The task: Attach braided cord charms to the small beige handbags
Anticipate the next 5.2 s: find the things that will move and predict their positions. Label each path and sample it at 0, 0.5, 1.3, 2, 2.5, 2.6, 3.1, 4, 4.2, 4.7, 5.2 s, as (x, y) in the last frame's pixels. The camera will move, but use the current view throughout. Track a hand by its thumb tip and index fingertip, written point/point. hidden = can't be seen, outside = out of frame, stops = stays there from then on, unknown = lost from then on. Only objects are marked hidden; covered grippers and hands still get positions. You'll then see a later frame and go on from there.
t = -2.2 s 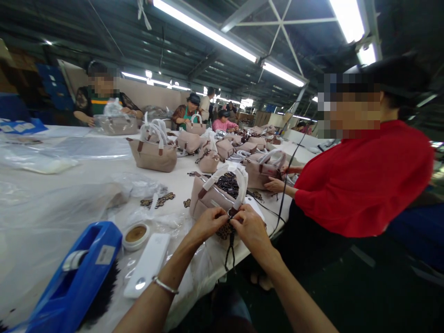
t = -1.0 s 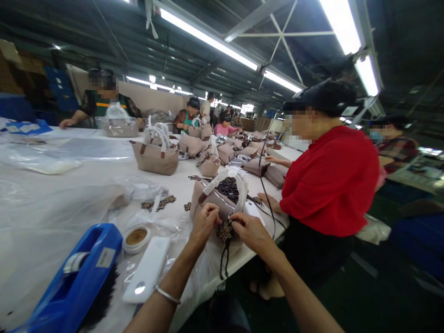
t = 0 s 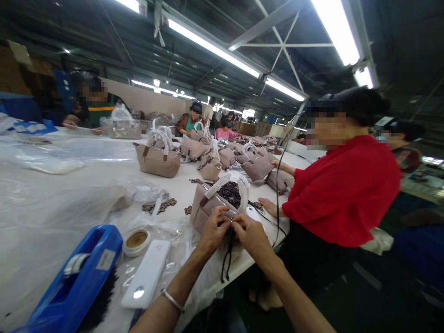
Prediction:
small beige handbag with wrapped handles: (215, 210) (214, 211) (216, 209) (215, 211) (217, 216) (217, 216) (224, 220) stops
black braided cord charm: (229, 242) (230, 243) (229, 238) (231, 236) (240, 245) (243, 246) (254, 240) (243, 241) (242, 243) (238, 247) (239, 247)
left hand: (232, 223)/(229, 212) (230, 224)/(234, 223) (230, 215)/(231, 218) (231, 214)/(235, 217) (246, 234)/(247, 233) (246, 236)/(247, 236) (256, 241)/(256, 244) (244, 227)/(241, 228) (242, 226)/(239, 228) (242, 229)/(236, 230) (243, 230)/(237, 233)
right hand: (235, 223)/(232, 225) (238, 221)/(235, 225) (243, 219)/(235, 219) (243, 219)/(240, 220) (247, 225)/(249, 231) (249, 227)/(252, 231) (264, 224)/(261, 225) (257, 230)/(253, 227) (255, 229)/(251, 226) (241, 230)/(243, 230) (242, 230)/(248, 232)

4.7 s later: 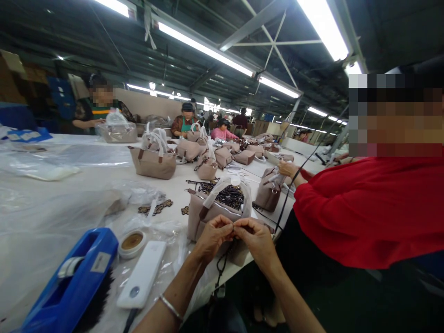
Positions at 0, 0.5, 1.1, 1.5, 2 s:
left hand: (233, 225)/(229, 227) (234, 227)/(230, 229) (236, 228)/(232, 232) (234, 229)/(233, 235) (235, 231)/(235, 238)
right hand: (233, 226)/(235, 226) (233, 226)/(240, 228) (236, 229)/(242, 229) (235, 230)/(244, 229) (245, 228)/(248, 224)

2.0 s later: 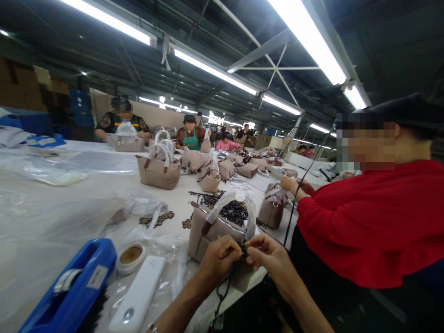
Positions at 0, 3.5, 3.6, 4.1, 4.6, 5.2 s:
black braided cord charm: (239, 257) (177, 184) stops
left hand: (239, 250)/(238, 258) (194, 265)/(203, 257) (195, 263)/(204, 255) (189, 248)/(192, 242) (206, 250)/(204, 240) (172, 229)/(164, 233)
right hand: (249, 247)/(253, 242) (220, 252)/(213, 249) (220, 254)/(212, 251) (219, 256)/(214, 256) stops

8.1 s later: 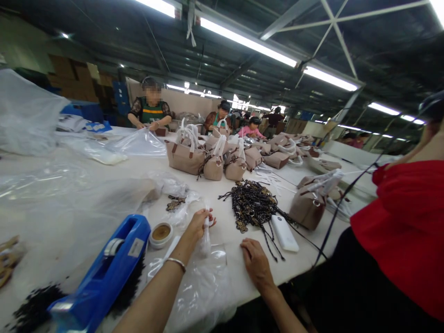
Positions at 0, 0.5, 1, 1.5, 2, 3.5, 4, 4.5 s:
long white wrapping strip: (206, 235) (207, 229) (206, 229) (212, 237) (214, 245) (222, 203) (208, 190) (200, 202)
left hand: (211, 212)/(212, 211) (216, 212)/(215, 212) (213, 210)/(213, 211) (217, 210)/(217, 211) (208, 206)/(207, 207) (211, 207)/(210, 207) (202, 198)/(203, 199) (198, 208)/(196, 203)
right hand: (245, 249)/(240, 246) (213, 225)/(211, 226) (213, 222)/(209, 226) (231, 213)/(232, 221) (216, 253)/(218, 250) (232, 263)/(230, 259) (234, 261)/(234, 260) (239, 248)/(239, 251)

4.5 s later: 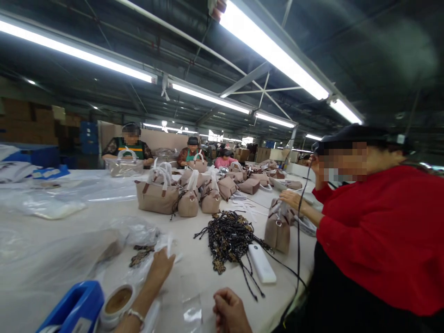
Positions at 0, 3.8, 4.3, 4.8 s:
long white wrapping strip: (166, 246) hidden (161, 263) (161, 263)
small beige handbag with wrapped handles: (227, 188) (231, 181) (216, 239) (215, 283)
right hand: (213, 295)/(216, 301) (233, 166)/(230, 165) (228, 201)/(221, 203) (217, 259)/(205, 265)

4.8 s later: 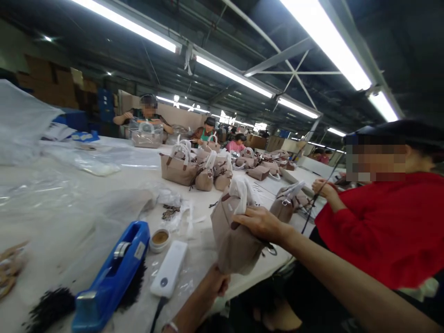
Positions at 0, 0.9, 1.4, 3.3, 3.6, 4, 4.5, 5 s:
small beige handbag with wrapped handles: (237, 235) (221, 218) (222, 210) stops
black braided cord charm: hidden hidden hidden (250, 231) (259, 219) (255, 232) (240, 244) (236, 244)
left hand: (234, 268)/(227, 275) (230, 251)/(227, 256) (223, 247)/(222, 256) unknown
right hand: (242, 220)/(232, 222) (243, 231)/(241, 217) (253, 236)/(253, 224) (248, 217)/(248, 219) (259, 210)/(261, 210) (262, 236)/(259, 234) (250, 250)/(247, 249) (250, 252)/(246, 251)

